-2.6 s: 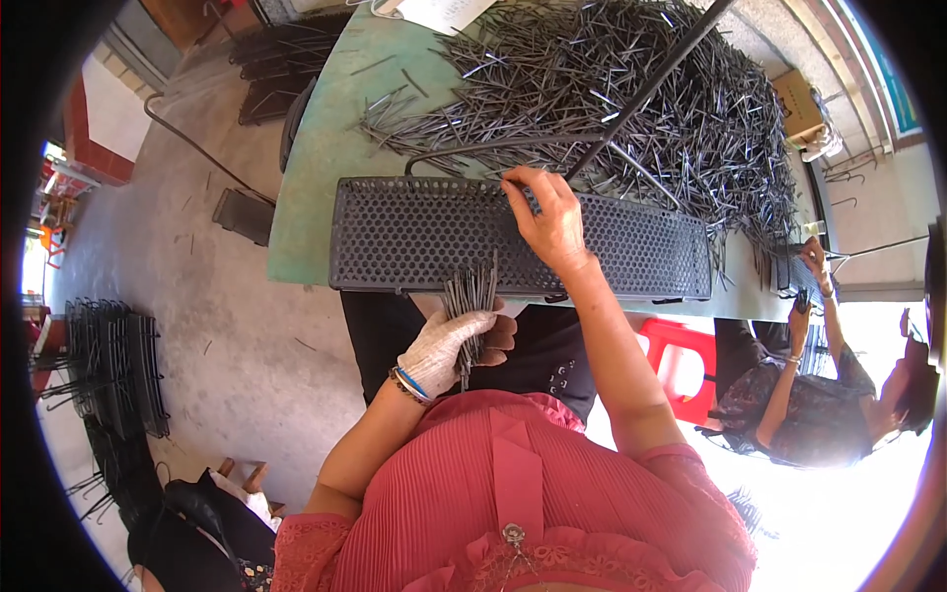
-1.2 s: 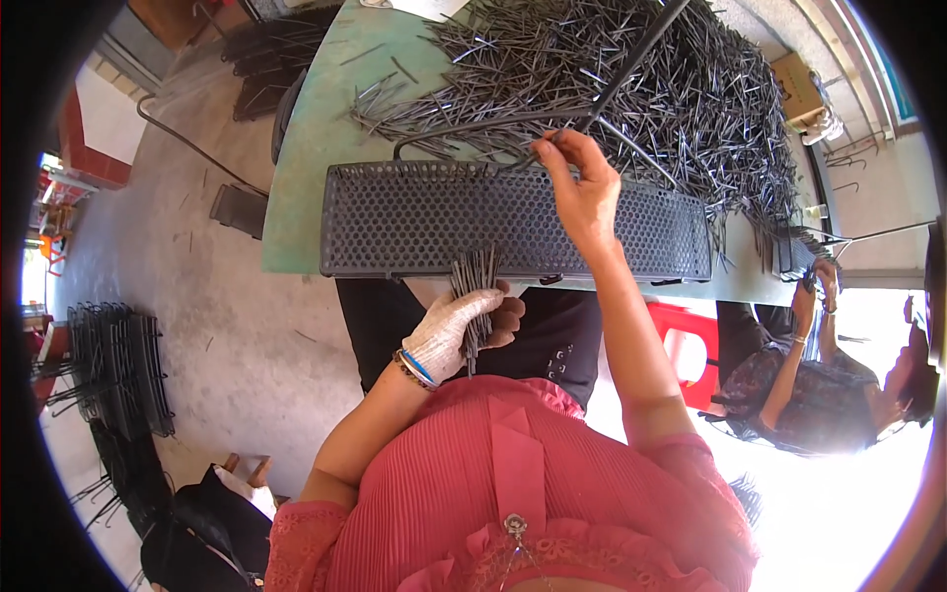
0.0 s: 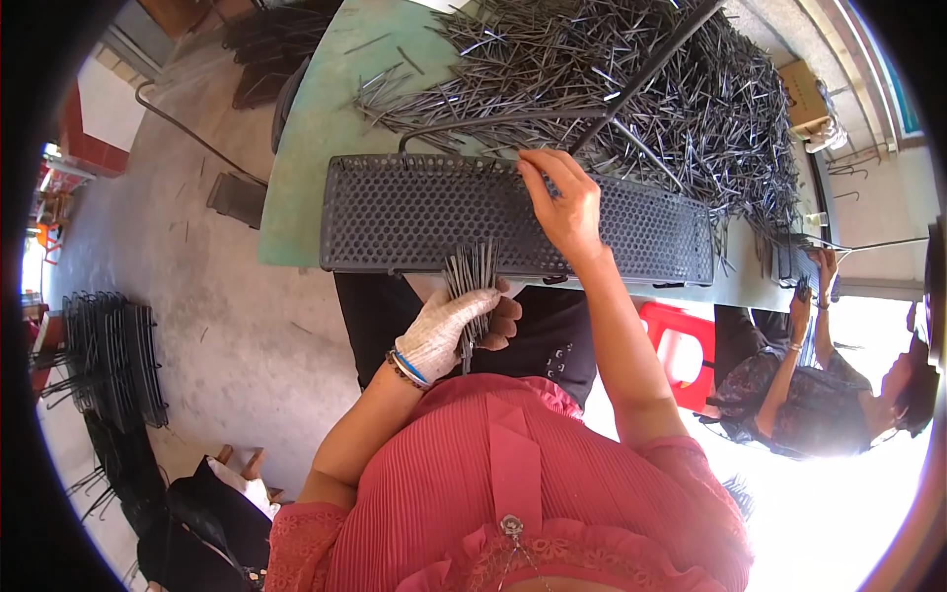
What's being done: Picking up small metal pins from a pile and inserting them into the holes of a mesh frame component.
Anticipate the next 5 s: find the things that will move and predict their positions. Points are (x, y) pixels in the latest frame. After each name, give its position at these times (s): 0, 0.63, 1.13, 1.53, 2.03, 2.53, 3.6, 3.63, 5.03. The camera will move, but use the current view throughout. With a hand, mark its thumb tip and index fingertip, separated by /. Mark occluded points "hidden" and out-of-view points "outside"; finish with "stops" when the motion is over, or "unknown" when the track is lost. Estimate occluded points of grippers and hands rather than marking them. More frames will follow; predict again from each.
bundle of dark metal pins: (472, 287) (479, 287) (466, 268) (254, 179) (252, 207) (487, 268) (501, 287) (501, 287) (510, 290)
left hand: (490, 291)/(502, 289) (502, 289)/(514, 283) (484, 275)/(496, 274) (292, 166)/(273, 150) (260, 187)/(267, 182) (507, 272)/(520, 272) (527, 290)/(536, 287) (527, 291)/(536, 287) (532, 296)/(544, 293)
right hand: (523, 169)/(524, 158) (559, 180)/(553, 173) (554, 156)/(558, 141) (547, 162)/(552, 149) (548, 172)/(551, 159) (522, 225)/(518, 224) (582, 160)/(585, 147) (582, 160)/(584, 148) (565, 167)/(569, 150)

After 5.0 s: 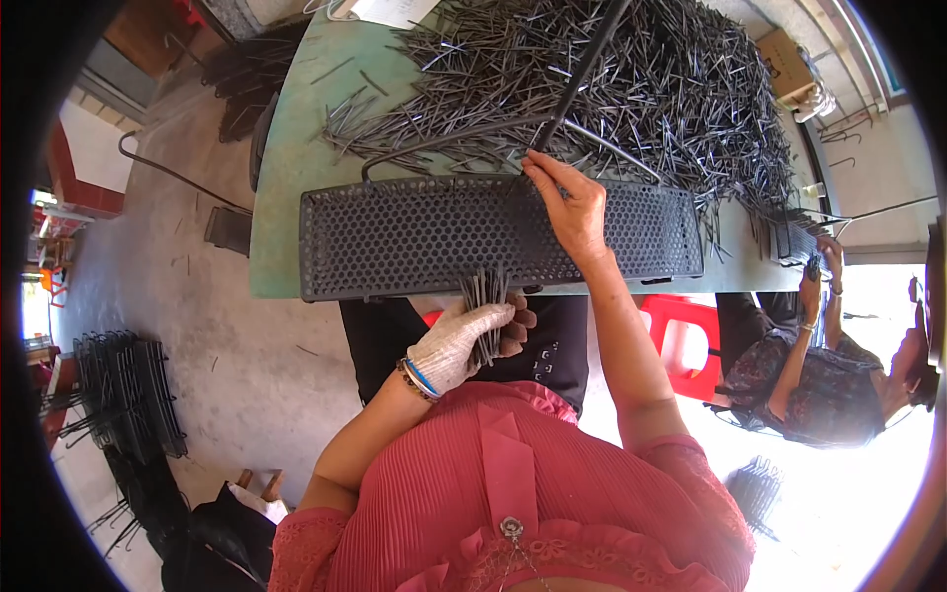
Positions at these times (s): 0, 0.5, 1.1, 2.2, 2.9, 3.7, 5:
bundle of dark metal pins: (485, 303) (489, 296) (488, 295) (486, 283) (490, 283) (497, 297) (505, 288)
left hand: (507, 308)/(522, 303) (508, 302)/(521, 303) (509, 306)/(524, 303) (506, 297)/(524, 290) (513, 291)/(530, 288) (518, 306)/(532, 304) (528, 301)/(544, 293)
right hand: (532, 173)/(534, 155) (535, 172)/(532, 151) (538, 172)/(534, 152) (527, 220)/(530, 208) (567, 202)/(554, 202) (577, 164)/(573, 156) (527, 258)/(521, 251)

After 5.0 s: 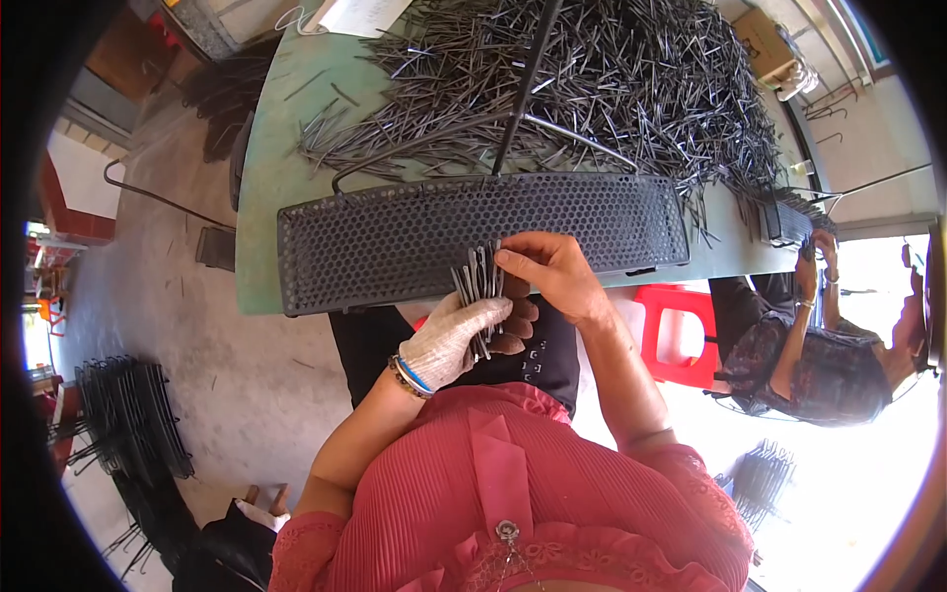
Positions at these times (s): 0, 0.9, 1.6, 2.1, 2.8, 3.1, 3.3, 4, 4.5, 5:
right hand: (500, 259)/(495, 252) (565, 150)/(559, 142) (553, 159)/(548, 149) (540, 173)/(537, 155) (519, 239)/(513, 213) (544, 207)/(543, 196) (578, 168)/(588, 150) (560, 179)/(567, 161) (573, 181)/(580, 163) (504, 277)/(502, 273)

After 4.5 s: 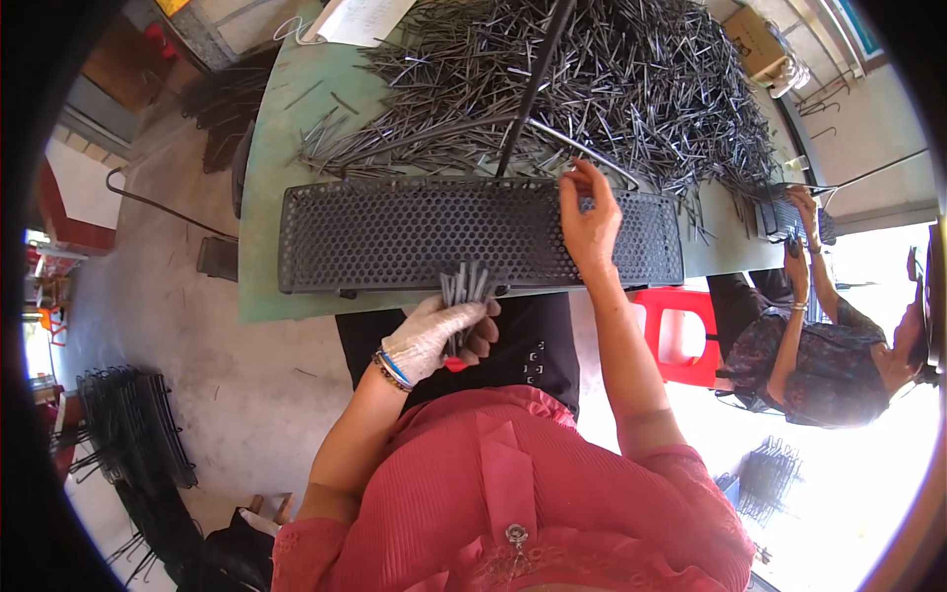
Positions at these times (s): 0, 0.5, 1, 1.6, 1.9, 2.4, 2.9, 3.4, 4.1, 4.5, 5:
bundle of dark metal pins: (463, 296) (478, 297) (507, 291) (510, 299) (509, 299) (512, 303) (514, 290) stops
left hand: (477, 303)/(491, 309) (494, 304)/(512, 304) (521, 296)/(536, 297) (525, 309)/(539, 307) (525, 308)/(538, 306) (527, 309)/(541, 308) (528, 295)/(544, 291) (531, 302)/(544, 304) (533, 306)/(546, 308) (535, 305)/(547, 305) (536, 298)/(550, 300)
right hand: (569, 183)/(576, 165) (504, 278)/(502, 275) (594, 188)/(599, 178) (566, 176)/(574, 163) (564, 177)/(571, 163) (558, 187)/(560, 174) (541, 254)/(535, 251) (598, 172)/(596, 162) (585, 186)/(588, 171) (588, 184)/(591, 169) (544, 265)/(543, 259)

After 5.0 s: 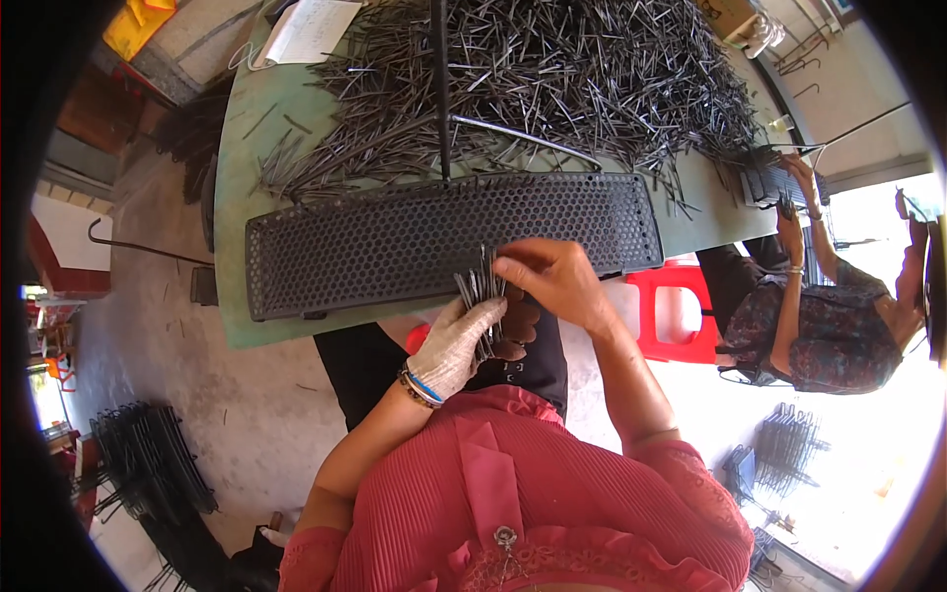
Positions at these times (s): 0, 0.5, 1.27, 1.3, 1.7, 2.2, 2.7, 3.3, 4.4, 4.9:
bundle of dark metal pins: (481, 296) (481, 292) (484, 304) (485, 302) (488, 297) (488, 297) (490, 294) (488, 294) (503, 288) (498, 300)
left hand: (498, 299)/(516, 299) (496, 294)/(512, 292) (503, 309)/(517, 306) (502, 309)/(517, 305) (504, 308)/(518, 304) (500, 303)/(514, 301) (502, 302)/(515, 299) (504, 306)/(516, 304) (519, 294)/(532, 294) (520, 303)/(534, 306)
right hand: (504, 264)/(505, 257) (594, 186)/(591, 181) (550, 170)/(554, 160) (550, 169)/(553, 160) (553, 168)/(558, 158) (551, 167)/(558, 152) (557, 167)/(569, 137) (556, 176)/(566, 163) (525, 262)/(530, 267) (593, 166)/(596, 158)

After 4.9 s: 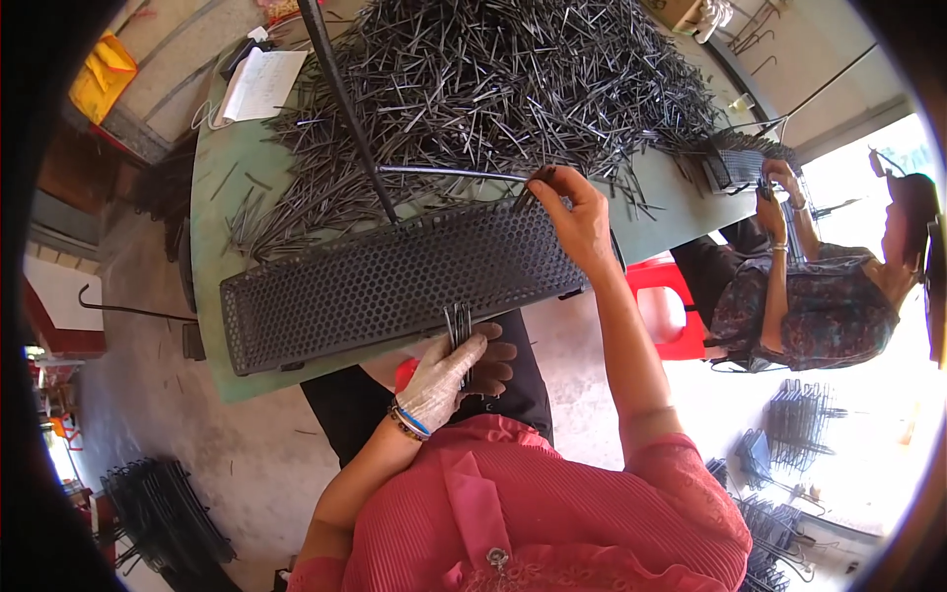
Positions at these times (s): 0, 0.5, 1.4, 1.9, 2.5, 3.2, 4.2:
right hand: (536, 187)/(539, 178) (522, 193)/(526, 177) (518, 204)/(517, 192) (521, 206)/(524, 192) (525, 204)/(527, 188) (538, 190)/(546, 169) (512, 219)/(515, 209)

